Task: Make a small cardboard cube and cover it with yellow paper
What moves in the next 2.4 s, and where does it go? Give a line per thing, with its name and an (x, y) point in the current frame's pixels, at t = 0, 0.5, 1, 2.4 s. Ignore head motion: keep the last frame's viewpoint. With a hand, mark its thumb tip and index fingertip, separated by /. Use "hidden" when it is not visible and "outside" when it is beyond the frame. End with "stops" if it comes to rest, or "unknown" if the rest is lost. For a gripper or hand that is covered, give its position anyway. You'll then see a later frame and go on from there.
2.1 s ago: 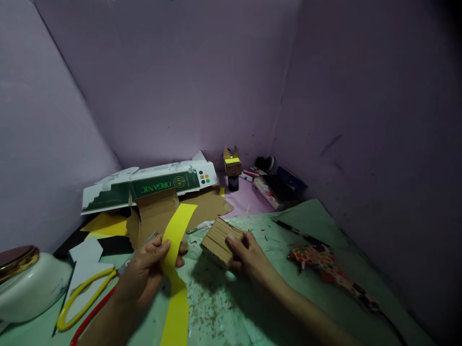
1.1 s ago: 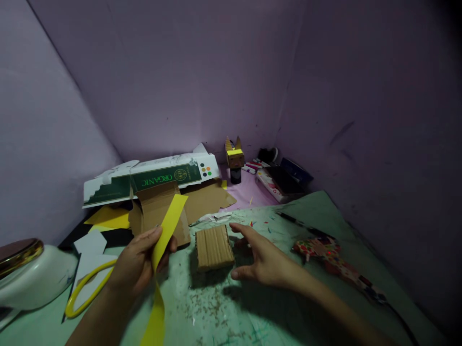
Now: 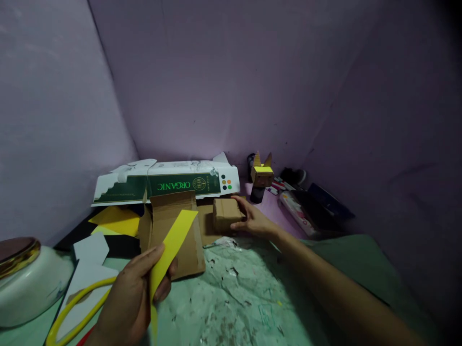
small cardboard cube: (227, 214) (226, 214) (220, 221) (273, 249)
long yellow paper strip: (160, 266) (166, 261) (160, 261) (130, 298)
left hand: (171, 244)/(171, 263) (172, 244)/(175, 269) (165, 246)/(166, 265) (143, 240)/(147, 245)
right hand: (233, 224)/(231, 195) (234, 230)/(234, 190) (204, 203)/(206, 191) (277, 281)/(262, 213)

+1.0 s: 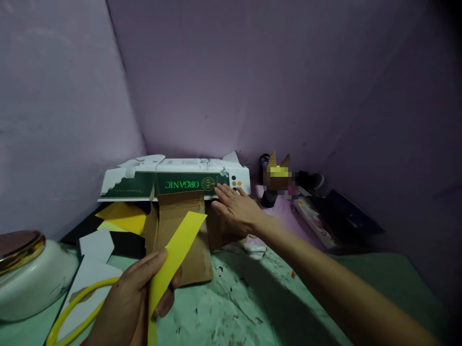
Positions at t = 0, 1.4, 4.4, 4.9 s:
small cardboard cube: (230, 225) (303, 273) (222, 214) (222, 214)
long yellow paper strip: (166, 269) (132, 310) hidden hidden
cardboard animal head with ears and yellow top: (278, 176) (278, 176) (291, 174) (291, 174)
left hand: (172, 252)/(172, 274) (148, 244)/(153, 250) unknown
right hand: (213, 204)/(215, 191) (308, 313)/(288, 226) (288, 176)/(295, 170) (285, 180)/(297, 165)

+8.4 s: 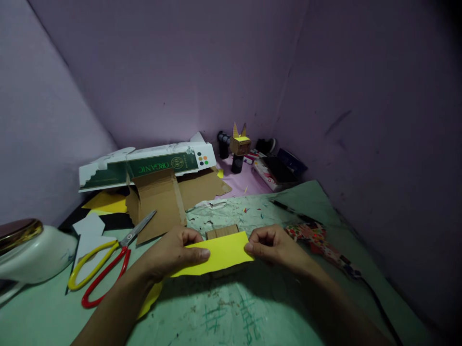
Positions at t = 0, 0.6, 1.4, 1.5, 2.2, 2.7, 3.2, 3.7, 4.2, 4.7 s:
long yellow paper strip: (199, 261) (197, 264) (203, 264) (204, 264) (203, 264) (203, 263) (202, 266) (203, 266) (203, 267) (203, 270)
left hand: (212, 255)/(202, 256) (213, 258)/(205, 258) (213, 261)/(203, 261) (213, 262)/(203, 261) (208, 259)/(202, 261) (212, 255)/(203, 260) (212, 258)/(198, 262) (214, 258)/(198, 261) (214, 257)/(203, 268) (212, 265)/(205, 274)

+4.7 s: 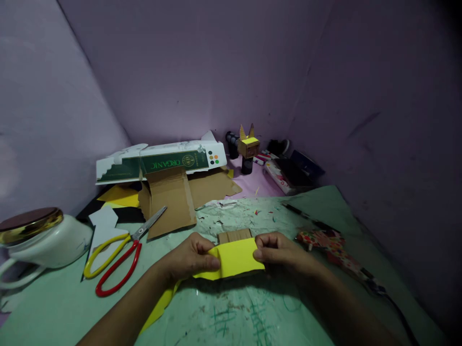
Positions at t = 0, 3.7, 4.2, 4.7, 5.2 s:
long yellow paper strip: (214, 270) (216, 236) (217, 236) (176, 204) (176, 204)
small yellow paper rectangle: hidden hidden hidden (238, 248) (245, 233)
red and yellow handled scissors: (128, 244) hidden hidden (185, 257) (150, 228)
right hand: (252, 255)/(262, 258) (222, 247)/(217, 209) (225, 246)/(219, 211) (226, 239)/(223, 209) (242, 227)/(233, 197)

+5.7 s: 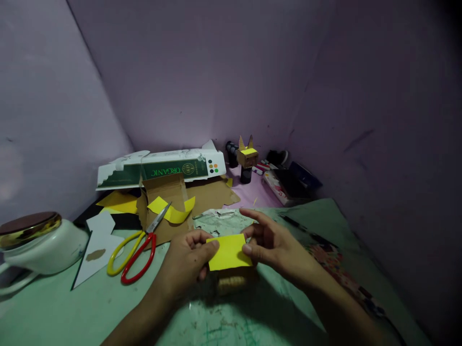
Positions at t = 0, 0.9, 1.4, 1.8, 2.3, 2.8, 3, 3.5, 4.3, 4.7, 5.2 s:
small cardboard cube: (231, 276) (231, 276) (233, 267) (239, 267) (251, 265) (252, 264) (251, 263) (243, 262) (225, 268) (230, 267) (229, 269)
small yellow paper rectangle: (229, 252) (233, 270) (232, 267) (231, 265) (233, 267) (235, 267) (235, 267) (235, 269) (228, 269) stops
left hand: (224, 242)/(218, 251) (221, 257)/(208, 248) (235, 292)/(223, 240) (228, 291)/(223, 240) (226, 280)/(233, 245) (223, 283)/(240, 257) (222, 281)/(240, 258) (223, 285)/(239, 259) (211, 291)/(222, 265) (211, 290)/(224, 264) (211, 297)/(218, 257)
right hand: (238, 253)/(235, 214) (240, 254)/(239, 230) (242, 252)/(239, 232) (242, 241)/(241, 236) (239, 249)/(240, 239) (238, 305)/(233, 227) (236, 303)/(231, 230) (241, 307)/(238, 244) (243, 291)/(235, 286) (245, 291)/(240, 289) (246, 289)/(238, 289)

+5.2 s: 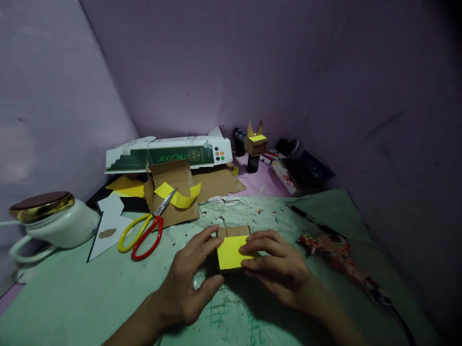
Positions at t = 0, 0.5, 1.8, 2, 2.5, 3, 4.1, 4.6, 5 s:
left hand: (215, 275)/(222, 239) (223, 261)/(222, 228) (222, 254)/(221, 238) (222, 252)/(223, 238) (225, 244)/(216, 227) (222, 234)/(217, 231) (221, 233)/(218, 232) (222, 235)/(219, 232) (192, 211)/(195, 211)
right hand: (249, 270)/(242, 269) (249, 270)/(242, 270) (251, 267)/(251, 260) (252, 263)/(251, 262) (246, 254)/(250, 265) (246, 250)/(250, 265) unknown

